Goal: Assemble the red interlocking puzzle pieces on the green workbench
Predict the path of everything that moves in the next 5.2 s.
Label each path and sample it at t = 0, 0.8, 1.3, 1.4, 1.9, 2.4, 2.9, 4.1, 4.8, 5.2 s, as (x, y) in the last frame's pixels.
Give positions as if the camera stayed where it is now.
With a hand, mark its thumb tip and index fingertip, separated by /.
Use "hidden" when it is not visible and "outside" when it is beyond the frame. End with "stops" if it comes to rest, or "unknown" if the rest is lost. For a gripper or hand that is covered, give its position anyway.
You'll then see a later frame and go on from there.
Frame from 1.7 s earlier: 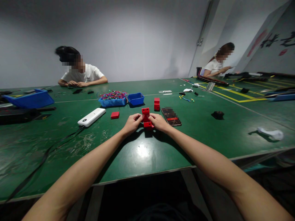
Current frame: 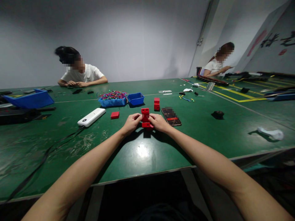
red C-shaped puzzle block: (146, 118) (135, 113) (137, 114) (137, 114) (138, 114) (139, 114) (141, 116) stops
flat red puzzle piece: hidden (149, 124) (150, 113) (150, 111) (148, 114) (154, 115) (151, 111) (156, 114) (149, 110) (150, 113)
left hand: (144, 116)/(145, 118) (137, 111)/(135, 114) (137, 111)/(137, 114) (137, 111)/(137, 114) (139, 111)/(137, 115) (140, 112)/(137, 115) (142, 113)/(139, 116) stops
right hand: (147, 116)/(146, 121) (145, 130)/(145, 124) (146, 117)/(147, 110) (146, 116)/(147, 107) (146, 117)/(148, 110) (155, 106)/(152, 114) (150, 113)/(152, 108) (158, 103)/(154, 114) (149, 111)/(152, 113) (150, 109)/(152, 110)

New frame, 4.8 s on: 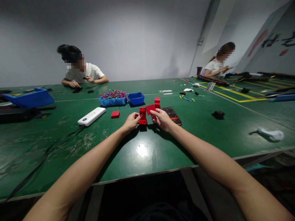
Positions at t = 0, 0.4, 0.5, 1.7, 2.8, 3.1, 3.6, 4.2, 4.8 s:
flat red puzzle piece: (150, 110) (151, 112) (151, 113) (153, 111) (149, 113) (150, 112) (147, 118) (147, 119) (147, 117)
right hand: (150, 111)/(152, 112) (151, 109)/(153, 110) (150, 111)/(152, 110) (154, 109)/(153, 112) (147, 113)/(146, 111) (150, 110)/(152, 108) (144, 123)/(145, 113) (145, 124)/(145, 114) (146, 119)/(147, 108)

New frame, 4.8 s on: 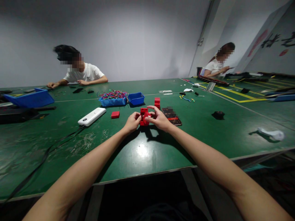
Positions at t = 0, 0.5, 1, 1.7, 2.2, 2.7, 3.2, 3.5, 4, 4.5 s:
left hand: (144, 116)/(142, 116) (145, 116)/(143, 117) (145, 117)/(143, 117) (144, 114)/(146, 115) (149, 120)/(148, 116) (149, 120)/(148, 116) (144, 116)/(145, 117) (143, 117)/(142, 119) stops
right hand: (145, 119)/(147, 108) (146, 117)/(147, 108) (146, 116)/(146, 109) (145, 119)/(146, 107) (144, 127)/(145, 106) (145, 126)/(146, 106) (145, 123)/(145, 107) (144, 125)/(143, 107) (144, 124)/(142, 110) (144, 125)/(141, 112)

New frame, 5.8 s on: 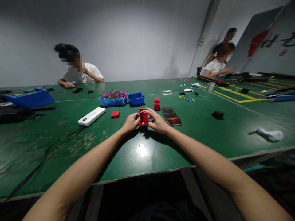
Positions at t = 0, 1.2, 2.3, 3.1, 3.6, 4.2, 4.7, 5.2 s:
red C-shaped puzzle block: (142, 118) (143, 120) (144, 120) (144, 119) (141, 116) (136, 113) stops
flat red puzzle piece: (146, 118) (147, 119) (148, 121) (148, 119) (145, 117) (141, 115) stops
flat red puzzle piece: (115, 114) (115, 114) (117, 114) (135, 116) (151, 118) (149, 112) (153, 113) (154, 114)
left hand: (143, 116)/(143, 119) (149, 123)/(147, 112) (124, 114)/(117, 112) (150, 128)/(145, 109) (147, 126)/(143, 109) (142, 123)/(137, 107) (144, 124)/(139, 108) (144, 124)/(139, 108)
right hand: (143, 124)/(141, 112) (143, 132)/(144, 105) (145, 132)/(143, 110) (146, 131)/(143, 108) (149, 125)/(146, 111) (151, 110)/(150, 110) (157, 106)/(154, 111) (154, 105)/(154, 112)

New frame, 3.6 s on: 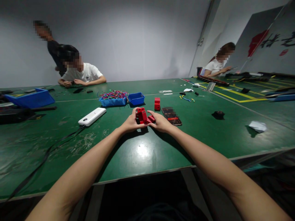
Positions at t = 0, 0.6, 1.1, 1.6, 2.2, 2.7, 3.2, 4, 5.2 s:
flat red puzzle piece: (151, 118) (149, 112) (153, 113) (154, 114) (154, 113) (153, 114) (150, 111) (150, 111) (152, 114)
left hand: (147, 126)/(143, 109) (143, 123)/(137, 107) (144, 124)/(139, 108) stops
right hand: (149, 125)/(146, 111) (151, 110)/(150, 110) (157, 106)/(154, 111) (154, 105)/(154, 112) (153, 118)/(152, 109) (156, 119)/(153, 108) (149, 111)/(150, 109) (148, 113)/(150, 114) (152, 118)/(154, 113)

